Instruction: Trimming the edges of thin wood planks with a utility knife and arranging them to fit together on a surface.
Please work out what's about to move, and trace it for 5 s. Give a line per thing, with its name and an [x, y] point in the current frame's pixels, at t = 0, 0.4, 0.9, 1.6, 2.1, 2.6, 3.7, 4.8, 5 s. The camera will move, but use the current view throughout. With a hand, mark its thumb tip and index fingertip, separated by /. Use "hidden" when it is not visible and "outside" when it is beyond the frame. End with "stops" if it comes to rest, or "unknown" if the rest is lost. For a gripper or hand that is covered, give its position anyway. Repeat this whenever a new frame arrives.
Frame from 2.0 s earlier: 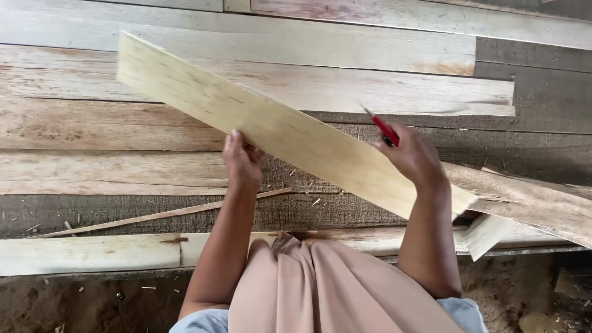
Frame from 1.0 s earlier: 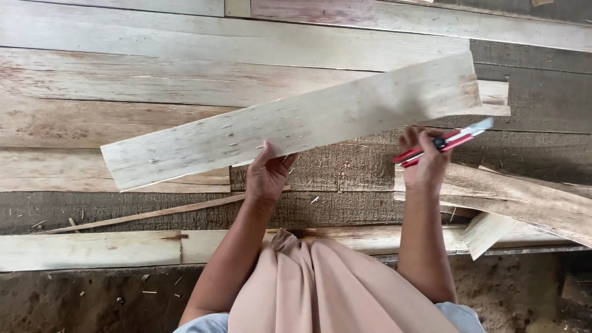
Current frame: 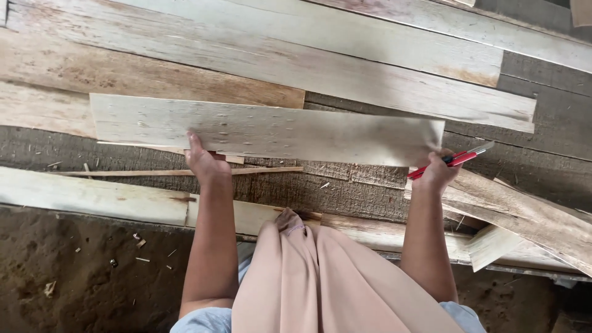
long pale wood veneer plank: [268, 131] [250, 141] [231, 145] [230, 147] [197, 140] stops
red utility knife: [450, 162] [410, 144] [354, 152] [265, 156] [243, 162] [237, 160] [241, 164] [357, 113] [346, 112]
left hand: [187, 132]/[191, 139] [172, 138]/[173, 147] [166, 146]/[160, 151] [209, 157]/[195, 149] [216, 159]/[194, 149] [215, 155]/[185, 141] [218, 158]/[179, 143] [305, 181]/[316, 177] [290, 173]/[297, 159]
right hand: [434, 153]/[447, 153] [395, 150]/[398, 143] [353, 160]/[351, 144] [261, 168]/[270, 158] [250, 173]/[257, 164] [249, 167]/[250, 157] [247, 170]/[254, 163] [349, 123]/[355, 122] [340, 120]/[344, 121]

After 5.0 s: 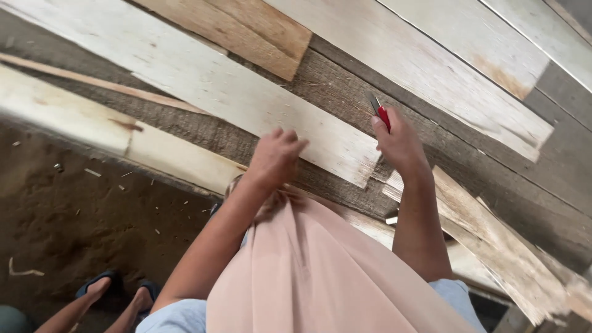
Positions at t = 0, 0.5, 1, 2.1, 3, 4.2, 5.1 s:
red utility knife: [382, 115] [205, 112] [188, 106] [212, 119] [228, 129] [257, 144] hidden
left hand: [293, 154]/[307, 143] [166, 93]/[158, 78] [175, 96]/[162, 80] [184, 92]/[143, 65] [213, 104]/[172, 76] [246, 117]/[202, 91] [262, 129]/[236, 99]
right hand: [373, 121]/[374, 122] [208, 120]/[217, 112] [193, 113]/[201, 104] [217, 127]/[228, 124] [237, 135]/[245, 134] [266, 151]/[271, 150] [295, 168]/[295, 167]

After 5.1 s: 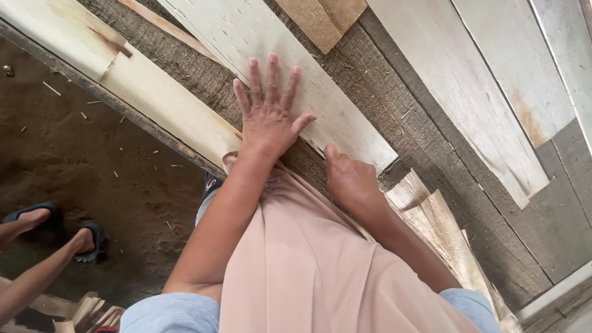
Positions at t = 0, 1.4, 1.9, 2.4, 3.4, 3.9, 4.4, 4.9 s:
long pale wood veneer plank: [250, 28] [250, 28] [250, 28] [250, 28] [250, 28] [250, 28] [250, 28] [259, 53]
red utility knife: hidden hidden hidden hidden [337, 174] [337, 180] [340, 178] [368, 131]
thin pale wood sliver: hidden hidden hidden hidden hidden [267, 106] [265, 134] [260, 124]
left hand: [313, 113]/[294, 69] [321, 121]/[304, 79] [318, 122]/[303, 79] [319, 121]/[305, 77] [279, 110]/[303, 88] [199, 88]/[208, 50] [248, 95]/[253, 93] [220, 90]/[190, 70]
right hand: [334, 165]/[333, 163] [350, 186]/[344, 185] [347, 194]/[351, 194] [360, 204]/[361, 201] [329, 175]/[343, 169] [332, 182]/[341, 176] [328, 179]/[335, 163] [355, 136]/[366, 132]

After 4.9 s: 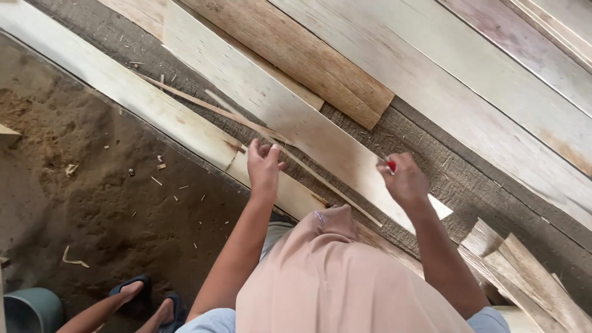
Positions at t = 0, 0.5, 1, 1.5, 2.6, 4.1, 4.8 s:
long pale wood veneer plank: [299, 122] [301, 80] [250, 84] [280, 113] hidden [275, 149] [275, 149]
red utility knife: [390, 166] [428, 163] [419, 198] [450, 183] [181, 90] [333, 191] [386, 243]
short yellowish wood slat: hidden hidden hidden hidden [125, 47] [340, 141] [396, 204]
left hand: [277, 146]/[257, 140] [310, 123]/[309, 117] [260, 108]/[255, 106] [299, 134]/[300, 147] [138, 95]/[137, 82] [305, 172]/[311, 163] [360, 211]/[377, 183]
right hand: [380, 171]/[389, 167] [407, 159]/[407, 146] [403, 185]/[409, 174] [436, 177]/[438, 175] [170, 101]/[171, 92] [305, 186]/[345, 173] [375, 233]/[402, 226]

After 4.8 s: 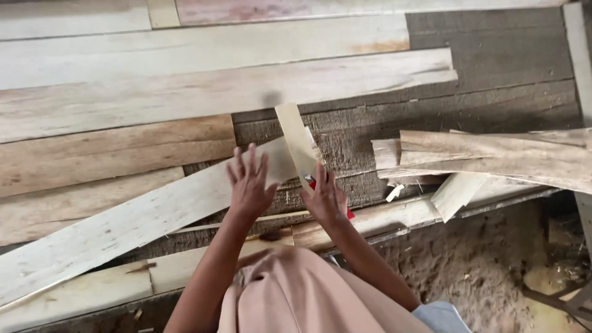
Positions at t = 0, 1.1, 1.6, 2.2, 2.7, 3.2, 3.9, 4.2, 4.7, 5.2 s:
red utility knife: [319, 190] [351, 143] [318, 143] [309, 141] [319, 161] [328, 169] [315, 147] [321, 173] [309, 140] [314, 154]
left hand: [275, 186]/[265, 155] [309, 164]/[295, 135] [312, 164]/[296, 134] [309, 172]/[301, 136] [312, 170]/[301, 136] [311, 172]/[301, 136] stops
right hand: [303, 190]/[319, 164] [342, 138]/[343, 139] [318, 143]/[323, 143] [311, 143]/[313, 142] [321, 171]/[325, 170] [329, 169]/[332, 170] [317, 154]/[318, 153] [327, 183]/[328, 182] [310, 145]/[314, 143] [319, 164]/[321, 163]

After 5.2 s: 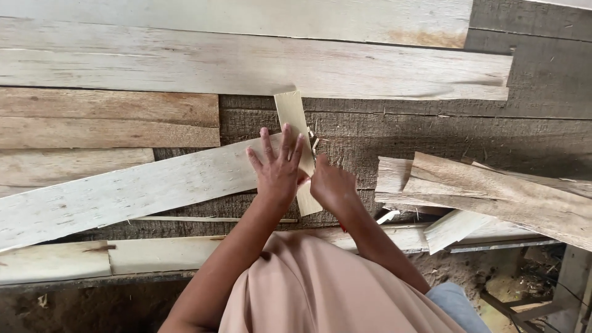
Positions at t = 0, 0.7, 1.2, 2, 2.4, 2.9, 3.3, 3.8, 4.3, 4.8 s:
long pale wood veneer plank: [146, 191] [146, 191] [146, 191] [146, 191] [146, 191] [146, 191] [92, 195] [88, 237] [215, 233] [305, 152]
red utility knife: [315, 161] [310, 139] [319, 188] [325, 151] [330, 187] [306, 188] [331, 184] [320, 183] [338, 259] [412, 192]
short yellowish wood slat: [298, 153] [298, 153] [298, 153] [298, 153] [298, 153] [285, 140] [329, 143] [311, 174] [270, 229] [270, 229]
left hand: [304, 178]/[301, 137] [304, 179]/[302, 138] [306, 178]/[299, 135] [304, 175]/[296, 134] [301, 170]/[297, 130] [228, 163]/[229, 124] [230, 144]/[235, 132] [268, 182]/[301, 177] [371, 223]/[386, 228] [299, 181]/[301, 175]
right hand: [318, 176]/[321, 171] [306, 143]/[316, 142] [321, 202]/[324, 197] [314, 140]/[304, 119] [322, 178]/[311, 160] [288, 189]/[309, 159] [317, 190]/[338, 174] [308, 201]/[330, 169] [394, 236]/[368, 232] [441, 172]/[440, 173]

